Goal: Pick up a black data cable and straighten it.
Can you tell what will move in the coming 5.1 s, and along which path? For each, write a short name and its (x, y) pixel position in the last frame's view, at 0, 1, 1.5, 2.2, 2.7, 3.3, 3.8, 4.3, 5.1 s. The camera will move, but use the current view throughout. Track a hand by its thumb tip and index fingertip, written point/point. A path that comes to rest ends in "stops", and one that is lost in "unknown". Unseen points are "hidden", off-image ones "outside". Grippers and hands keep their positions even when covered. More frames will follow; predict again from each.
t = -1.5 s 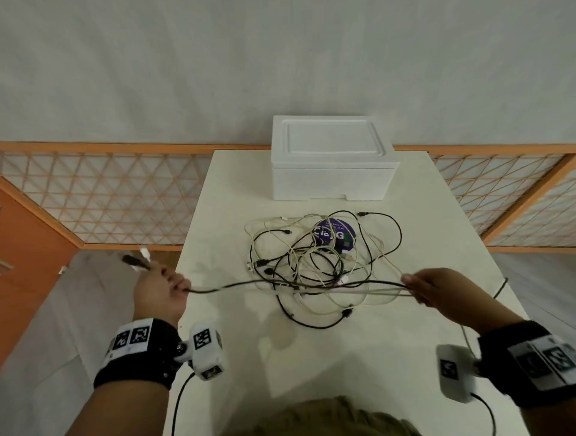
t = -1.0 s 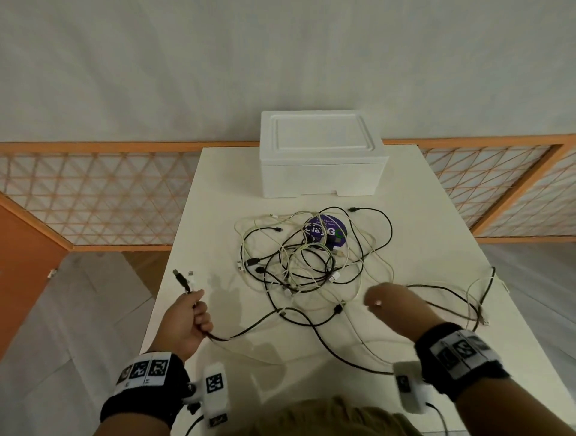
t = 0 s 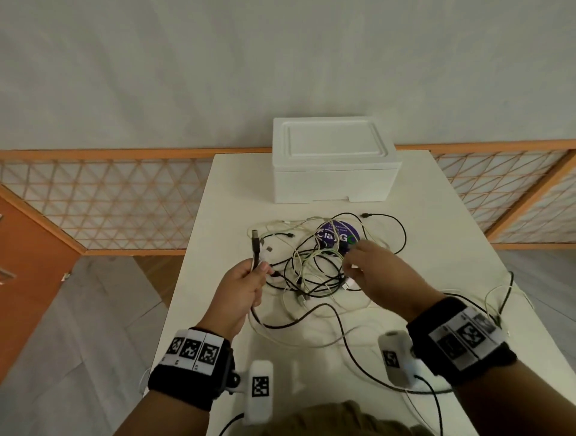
bunch of black and white data cables: (320, 307) (271, 298) (276, 280) (287, 285) (294, 284) (293, 266) (286, 271) (306, 279) (295, 288)
black data cable: (315, 270) (288, 260) (285, 243) (273, 208) (289, 210) (281, 200) (328, 153) (342, 99) (380, 127)
left hand: (265, 263)/(272, 272) (241, 219)/(248, 237) (293, 226)/(297, 227) (320, 227)/(315, 227) (342, 221)/(338, 215) (325, 188)/(329, 188) (307, 214)/(303, 212) (336, 212)/(333, 206) (320, 244)/(319, 246)
right hand: (347, 267)/(344, 272) (302, 268)/(304, 271) (289, 217)/(286, 204) (315, 193)/(309, 190) (343, 191)/(351, 185) (318, 230)/(313, 227) (340, 203)/(331, 205) (354, 159)/(349, 159) (364, 162)/(355, 172)

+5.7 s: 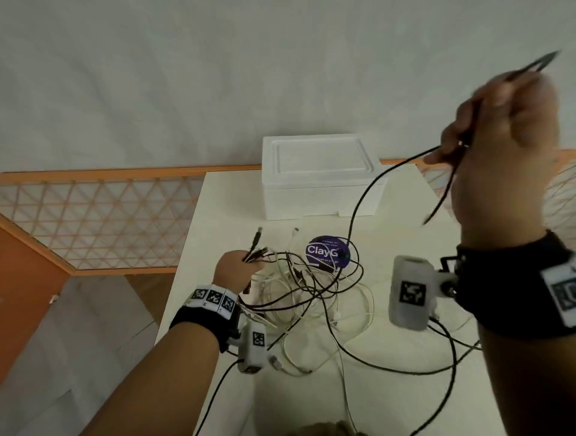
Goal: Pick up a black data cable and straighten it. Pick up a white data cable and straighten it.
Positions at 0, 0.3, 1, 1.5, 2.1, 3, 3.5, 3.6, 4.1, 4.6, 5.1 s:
bunch of black and white data cables: (288, 307) (292, 302) (276, 296) (287, 320) (284, 382) (280, 364) (291, 332) (283, 328) (279, 338) (296, 308) (293, 321)
black data cable: (378, 178) (354, 225) hidden hidden hidden hidden hidden hidden hidden hidden hidden
white data cable: hidden hidden hidden hidden (293, 311) (280, 281) (280, 283) (277, 277) (326, 257) (321, 216) (326, 208)
left hand: (265, 262)/(260, 269) (258, 229)/(260, 239) (239, 222)/(240, 255) (134, 300)/(144, 314) (192, 339)/(198, 347) (291, 299)/(282, 290) (252, 241)/(263, 269) (231, 240)/(242, 267) (274, 257)/(268, 251) (297, 225)/(298, 223) (314, 256)/(307, 259)
right hand: (498, 89)/(482, 102) (392, 248)/(400, 249) (282, 305)/(308, 307) (400, 293)/(429, 318) (340, 336)/(338, 330) (282, 265)/(279, 266) (292, 299)/(288, 296) (298, 293)/(303, 300) (323, 235)/(314, 234) (289, 282)/(284, 274) (322, 199)/(311, 189)

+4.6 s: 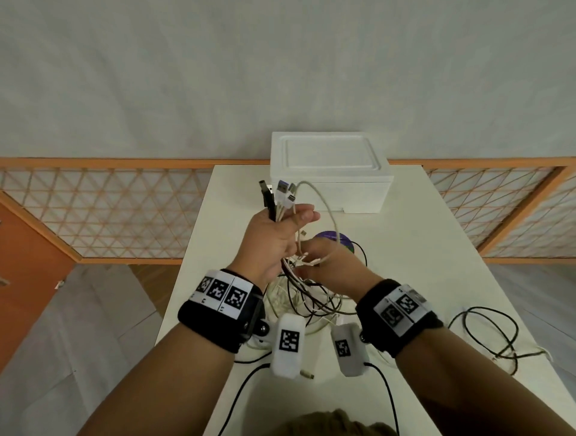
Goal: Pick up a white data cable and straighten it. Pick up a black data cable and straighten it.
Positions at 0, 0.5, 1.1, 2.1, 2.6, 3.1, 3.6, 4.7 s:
bunch of black and white data cables: (301, 292) (297, 308) (290, 319) (288, 281) (286, 324) (272, 320) (285, 377) (304, 353)
white data cable: (328, 207) (334, 199) (359, 189) (308, 244) (390, 243) (447, 290) (450, 283) (437, 265)
black data cable: (291, 323) (291, 323) (291, 323) (291, 323) (291, 323) (291, 323) (291, 323) (299, 288)
left hand: (306, 213)/(306, 211) (320, 246)/(312, 249) (295, 251)/(290, 254) (316, 209)/(319, 215) (257, 236)/(258, 247) (255, 251)/(251, 287) (195, 340)/(195, 356) (267, 307)/(269, 310)
right hand: (295, 270)/(291, 261) (332, 187)/(322, 176) (366, 177)/(355, 169) (313, 245)/(311, 241) (403, 217)/(411, 223) (254, 352)/(263, 299) (344, 338)/(371, 366) (324, 281)/(325, 280)

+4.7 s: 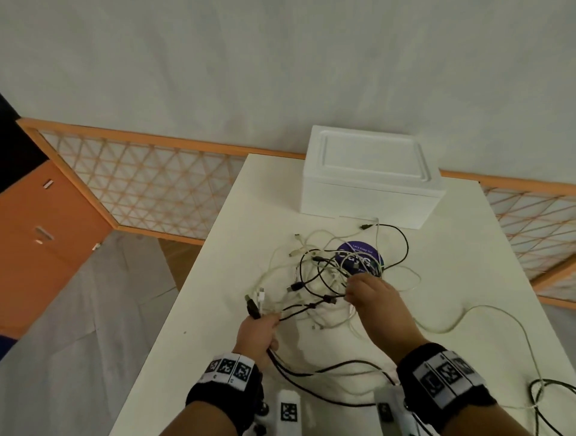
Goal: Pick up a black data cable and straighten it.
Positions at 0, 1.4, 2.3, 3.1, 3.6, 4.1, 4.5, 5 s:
bunch of black and white data cables: (311, 374) (326, 352) (326, 338) (341, 327) (357, 313) (357, 312) (352, 310) (345, 333)
white data cable: (486, 307) (494, 302) (508, 315) (520, 313) (535, 313) (531, 305) (530, 305) (509, 300)
black data cable: (315, 304) (321, 310) (356, 287) (394, 253) (408, 211) (368, 185) (257, 192) (471, 274)
left hand: (278, 314)/(280, 317) (314, 275)/(316, 284) (307, 260)/(307, 259) (350, 245)/(356, 243) (352, 225)/(358, 217) (366, 234)/(370, 229) (369, 236)/(370, 221) (308, 238)/(310, 252)
right hand: (345, 300)/(346, 299) (327, 311)/(319, 309) (377, 270)/(365, 269) (351, 273)/(344, 270) (369, 262)/(365, 263) (390, 222)/(397, 198) (372, 244)/(366, 250) (513, 207)/(495, 208)

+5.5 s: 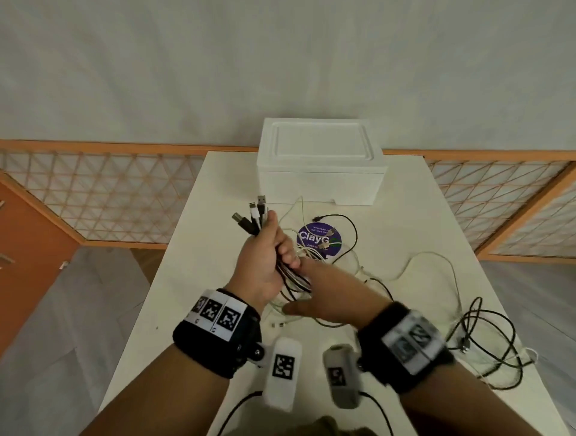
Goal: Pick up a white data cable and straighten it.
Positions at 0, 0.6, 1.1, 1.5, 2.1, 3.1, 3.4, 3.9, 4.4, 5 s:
bunch of black and white data cables: (295, 281) (292, 357) (283, 347) (292, 323) (283, 331) (284, 327) (288, 311) (293, 308) (295, 304) (295, 331)
white data cable: (436, 255) (436, 275) (426, 272) (432, 272) (432, 274) (431, 272) (429, 268) (433, 264) (436, 263) hidden
white data cable: hidden (284, 284) (284, 284) (288, 281) (309, 289) (292, 244) (312, 221) (309, 185) (243, 213) (405, 203)
left hand: (273, 209)/(273, 244) (231, 317)/(226, 327) (239, 299)/(239, 303) (265, 271)/(259, 275) (236, 261)/(229, 279) (288, 258)/(291, 263) (269, 233)/(284, 234) (302, 248)/(301, 248) (303, 245)/(305, 238) (264, 251)/(264, 261)
right hand: (284, 304)/(289, 273) (333, 324)/(344, 328) (300, 294)/(297, 299) (292, 288)/(287, 287) (318, 297)/(312, 299) (297, 240)/(297, 223) (273, 282)/(281, 288) (307, 214)/(294, 198) (302, 232)/(295, 235) (436, 184)/(426, 185)

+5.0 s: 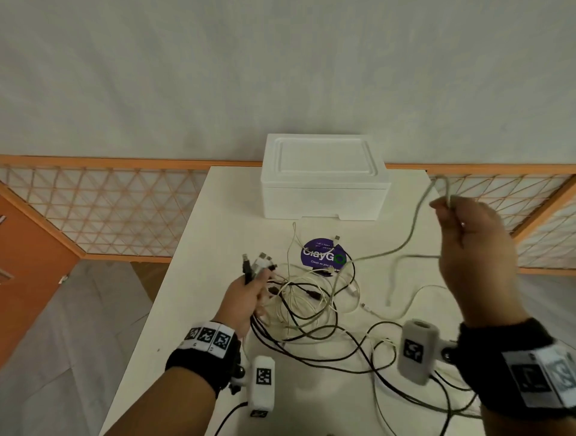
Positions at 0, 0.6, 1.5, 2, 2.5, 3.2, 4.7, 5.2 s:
bunch of black and white data cables: (301, 355) (290, 338) (266, 384) (229, 374) (246, 378) (254, 389) (262, 335) (265, 316)
white data cable: hidden hidden hidden hidden hidden (277, 306) (289, 274) (286, 269)
left hand: (269, 271)/(269, 281) (265, 267)/(266, 293) (235, 329)/(242, 322) (238, 324)/(245, 317) (258, 327)/(264, 335) (236, 310)/(243, 327) (259, 262)/(248, 266) (266, 245)/(270, 242)
right hand: (447, 208)/(436, 208) (291, 346)/(291, 348) (256, 328)/(269, 277) (193, 318)/(193, 293) (211, 315)/(194, 296) (304, 323)/(296, 324) (299, 261)/(291, 265) (269, 285)/(263, 278)

